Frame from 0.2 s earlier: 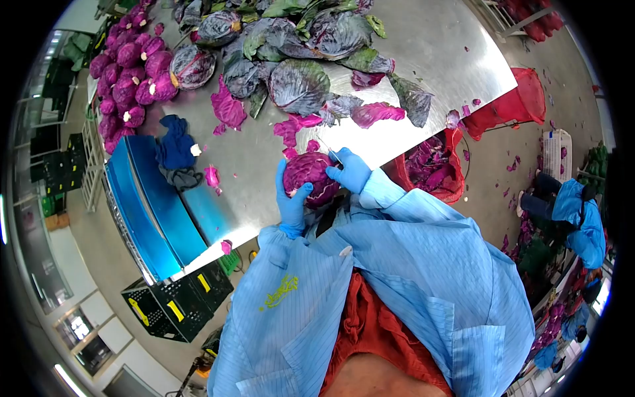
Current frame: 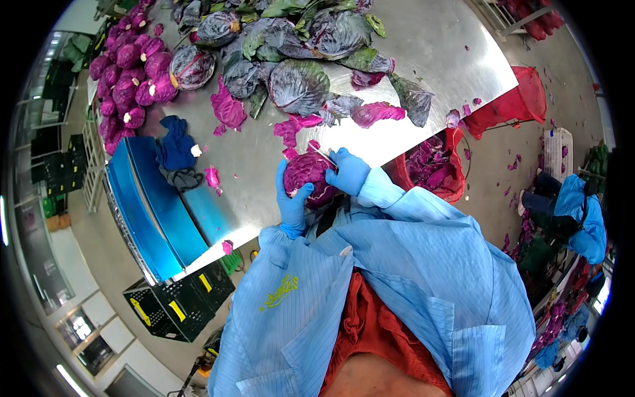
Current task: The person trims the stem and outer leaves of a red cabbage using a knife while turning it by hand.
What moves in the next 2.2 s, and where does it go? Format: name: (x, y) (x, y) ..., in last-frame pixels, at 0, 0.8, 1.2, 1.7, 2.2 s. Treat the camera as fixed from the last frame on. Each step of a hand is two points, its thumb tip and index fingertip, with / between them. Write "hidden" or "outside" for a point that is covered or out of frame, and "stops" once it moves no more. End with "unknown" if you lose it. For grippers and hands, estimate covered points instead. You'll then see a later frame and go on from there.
small knife: (324, 157) (335, 147) (330, 159) (330, 148) (426, 154)
left hand: (311, 185)/(286, 162) (300, 183)/(281, 161) (306, 185)/(284, 160) (292, 184)/(281, 162) (275, 175)/(291, 161)
right hand: (326, 172)/(334, 160) (324, 164)/(326, 158) (329, 174)/(327, 160) (329, 169)/(324, 163) (414, 169)/(417, 154)

